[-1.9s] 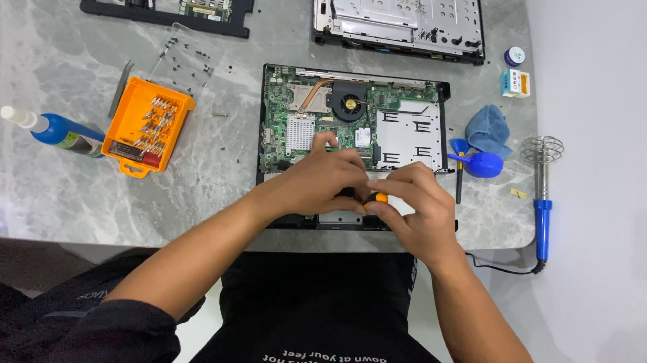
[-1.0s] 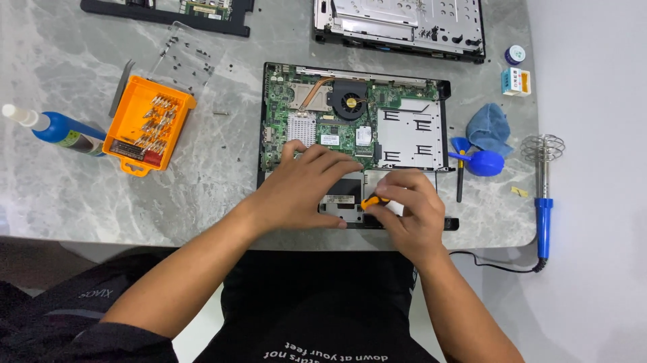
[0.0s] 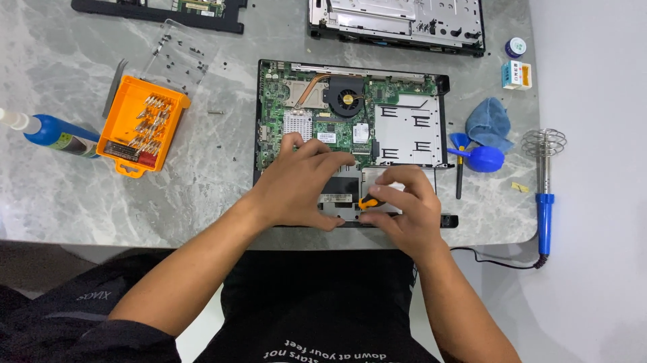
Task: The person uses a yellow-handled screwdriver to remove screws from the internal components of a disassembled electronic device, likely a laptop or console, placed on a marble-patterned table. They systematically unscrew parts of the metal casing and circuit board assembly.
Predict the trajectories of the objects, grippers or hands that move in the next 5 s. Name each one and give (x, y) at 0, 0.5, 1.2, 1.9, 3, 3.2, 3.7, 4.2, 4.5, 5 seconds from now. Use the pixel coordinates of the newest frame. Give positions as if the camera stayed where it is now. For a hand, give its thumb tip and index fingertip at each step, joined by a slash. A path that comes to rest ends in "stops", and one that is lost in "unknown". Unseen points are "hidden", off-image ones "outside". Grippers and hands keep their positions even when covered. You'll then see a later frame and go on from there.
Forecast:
yellow and black screwdriver: (371, 202) (378, 195) (379, 193) (339, 195) (331, 195) (328, 198) (328, 194) (321, 194) stops
left hand: (340, 223)/(352, 161) (340, 223)/(351, 163) (338, 221)/(349, 164) (321, 225)/(327, 156) (319, 221)/(329, 159) (317, 222)/(328, 159) (321, 221)/(326, 162) stops
right hand: (361, 209)/(372, 188) (383, 194)/(374, 178) (377, 191)/(385, 174) (339, 196)/(344, 178) (333, 199)/(329, 181) (329, 200)/(319, 183) (321, 212)/(331, 180) (322, 194)/(317, 180) (320, 201)/(320, 186) (322, 202)/(312, 184)

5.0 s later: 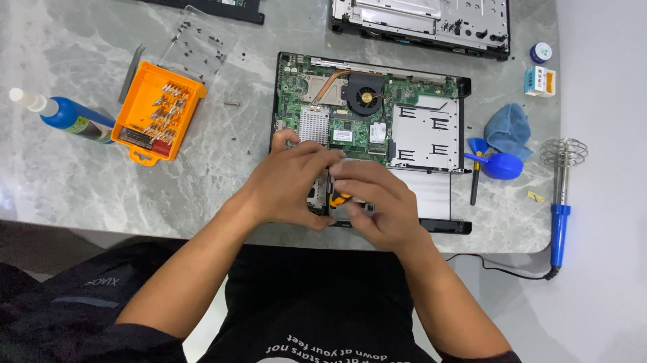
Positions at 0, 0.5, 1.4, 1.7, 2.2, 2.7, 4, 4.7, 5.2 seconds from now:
yellow and black screwdriver: (341, 200) (345, 199) (344, 201) (349, 191) (420, 189) (396, 200) (392, 205) (386, 202) (385, 202)
left hand: (332, 221)/(339, 162) (331, 221)/(337, 167) (330, 221)/(337, 168) (333, 221)/(335, 170) (337, 229)/(350, 149) (356, 230)/(370, 159) (351, 225)/(372, 166) (351, 224)/(358, 173) (351, 224)/(357, 174)
right hand: (340, 203)/(331, 184) (337, 200)/(338, 181) (346, 204)/(333, 190) (350, 194)/(349, 172) (433, 194)/(448, 175) (398, 202)/(411, 189) (384, 214)/(404, 195) (383, 201)/(389, 186) (389, 206)/(382, 184)

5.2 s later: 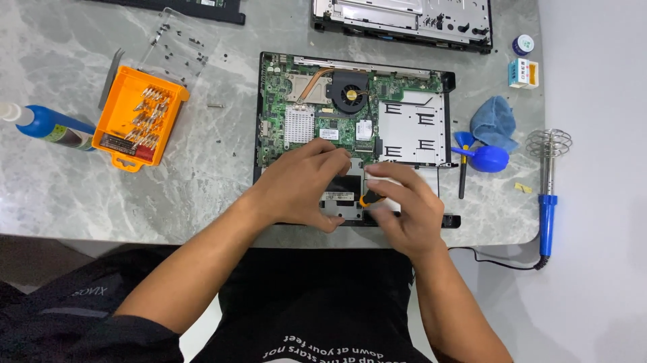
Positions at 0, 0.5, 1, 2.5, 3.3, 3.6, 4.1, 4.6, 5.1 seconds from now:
yellow and black screwdriver: (370, 199) (369, 204) (372, 203) (373, 196) (374, 193) (376, 195) (373, 202) (388, 196) (386, 205)
left hand: (339, 222)/(344, 172) (339, 224)/(343, 173) (339, 224)/(341, 176) (338, 224)/(344, 173) (342, 224)/(355, 161) (350, 227)/(363, 166) (352, 223)/(365, 172) (359, 222)/(360, 175) (363, 220)/(360, 178)
right hand: (374, 203)/(367, 181) (361, 215)/(374, 194) (364, 227)/(375, 194) (371, 201)/(377, 180) (371, 197)/(381, 172) (365, 202)/(383, 177) (363, 212)/(371, 188) (391, 198)/(385, 181) (376, 218)/(377, 197)

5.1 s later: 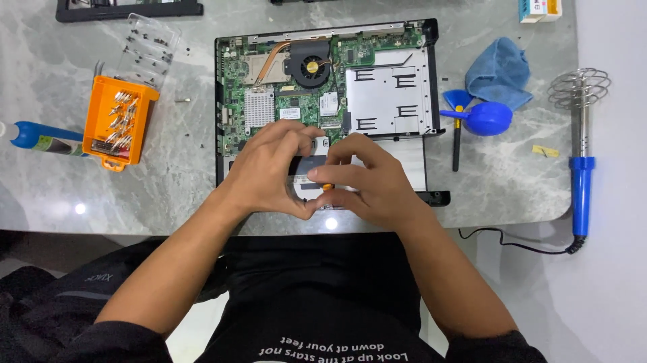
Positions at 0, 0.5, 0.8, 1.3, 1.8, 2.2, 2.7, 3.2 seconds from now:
yellow and black screwdriver: (328, 184) (328, 181) (315, 172) (310, 182) (315, 174) (324, 159) (339, 152) (315, 165)
left hand: (321, 202)/(306, 157) (321, 205)/(310, 148) (317, 206)/(325, 136) (318, 206)/(320, 142) (278, 225)/(257, 123) (274, 214)/(246, 138) (269, 205)/(257, 156) (272, 208)/(262, 137)
right hand: (318, 198)/(313, 175) (322, 196)/(320, 172) (321, 172)/(305, 156) (306, 199)/(296, 178) (317, 175)/(300, 154) (333, 162)/(332, 130) (347, 155)/(354, 113) (302, 207)/(284, 134)

